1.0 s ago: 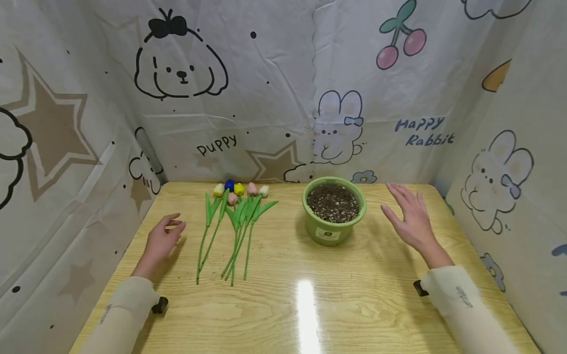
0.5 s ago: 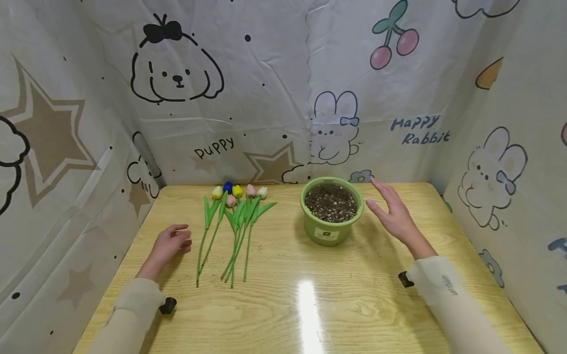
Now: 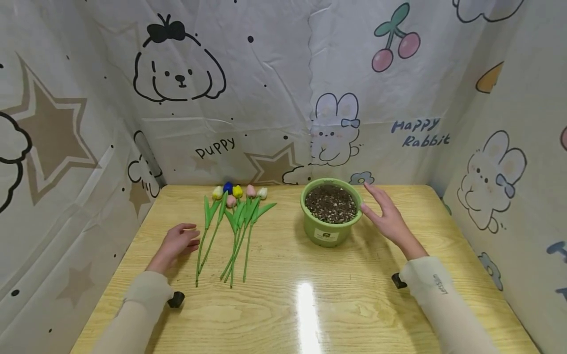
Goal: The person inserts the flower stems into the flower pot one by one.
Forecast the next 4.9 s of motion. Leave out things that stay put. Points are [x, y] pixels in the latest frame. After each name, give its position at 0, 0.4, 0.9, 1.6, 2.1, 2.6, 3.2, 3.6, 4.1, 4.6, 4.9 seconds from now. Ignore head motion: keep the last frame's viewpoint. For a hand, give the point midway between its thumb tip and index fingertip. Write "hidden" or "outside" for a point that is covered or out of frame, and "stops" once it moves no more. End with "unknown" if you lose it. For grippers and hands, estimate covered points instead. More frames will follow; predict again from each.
cream-yellow artificial tulip: [207, 224] [207, 224] [207, 225] [207, 225] [204, 223] [204, 212] [215, 188] [234, 172] [258, 155] [278, 144] [286, 141]
left hand: [200, 227] [205, 228] [205, 232] [207, 234] [206, 230] [205, 219] [219, 202] [238, 187] [264, 172] [284, 162] [292, 157]

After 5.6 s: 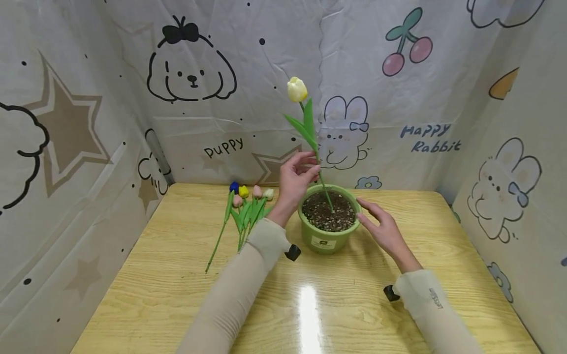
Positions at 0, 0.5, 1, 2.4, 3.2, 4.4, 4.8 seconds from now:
cream-yellow artificial tulip: [314, 144] [327, 149] [331, 154] [337, 156] [344, 159] stops
left hand: [317, 160] [329, 168] [332, 172] [340, 179] [340, 184] stops

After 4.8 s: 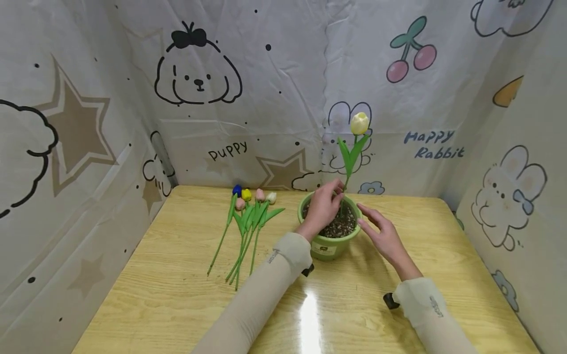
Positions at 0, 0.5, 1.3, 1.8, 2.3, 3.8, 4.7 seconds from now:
blue artificial tulip: [228, 225] [228, 225] [228, 225] [228, 225] [228, 225] [221, 225] [227, 210]
left hand: [342, 191] [343, 188] [295, 174] [241, 197] [216, 219] [223, 232] [228, 220]

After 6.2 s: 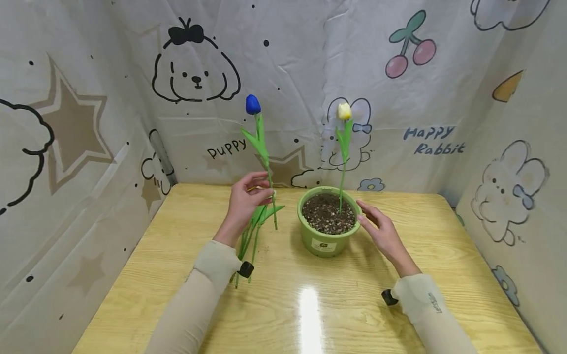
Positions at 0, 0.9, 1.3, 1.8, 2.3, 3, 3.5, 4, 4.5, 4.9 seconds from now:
blue artificial tulip: [266, 159] [298, 139] [312, 143] [321, 149] [327, 153] [332, 156] [333, 160] [335, 164] stops
left hand: [271, 183] [303, 165] [316, 166] [324, 171] [329, 174] [331, 180] [331, 186] [330, 190] stops

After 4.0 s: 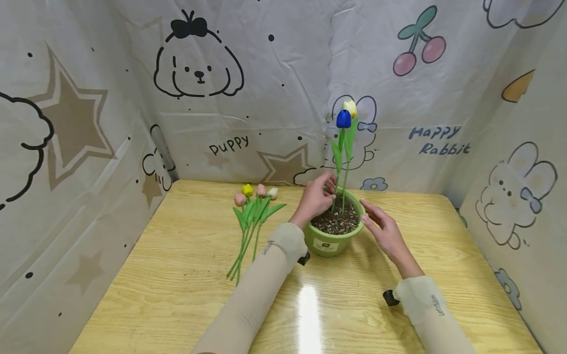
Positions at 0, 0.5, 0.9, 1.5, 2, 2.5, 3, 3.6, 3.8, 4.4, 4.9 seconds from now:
left hand: [333, 189] [332, 193] [332, 192] [333, 189] [330, 181] [299, 175] [242, 208] [243, 229] [244, 231] [241, 232] [239, 230]

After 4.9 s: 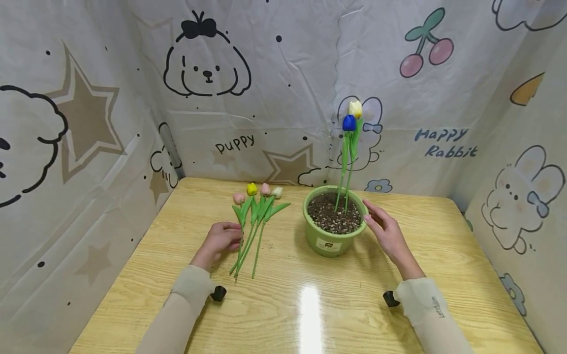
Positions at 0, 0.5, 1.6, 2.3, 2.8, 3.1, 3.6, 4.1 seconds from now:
pink artificial tulip: [242, 230] [244, 222] [285, 154] [318, 146] [326, 150] [327, 153] [331, 155] [332, 157]
left hand: [243, 227] [244, 223] [283, 167] [314, 159] [321, 164] [323, 166] [328, 171] [329, 174]

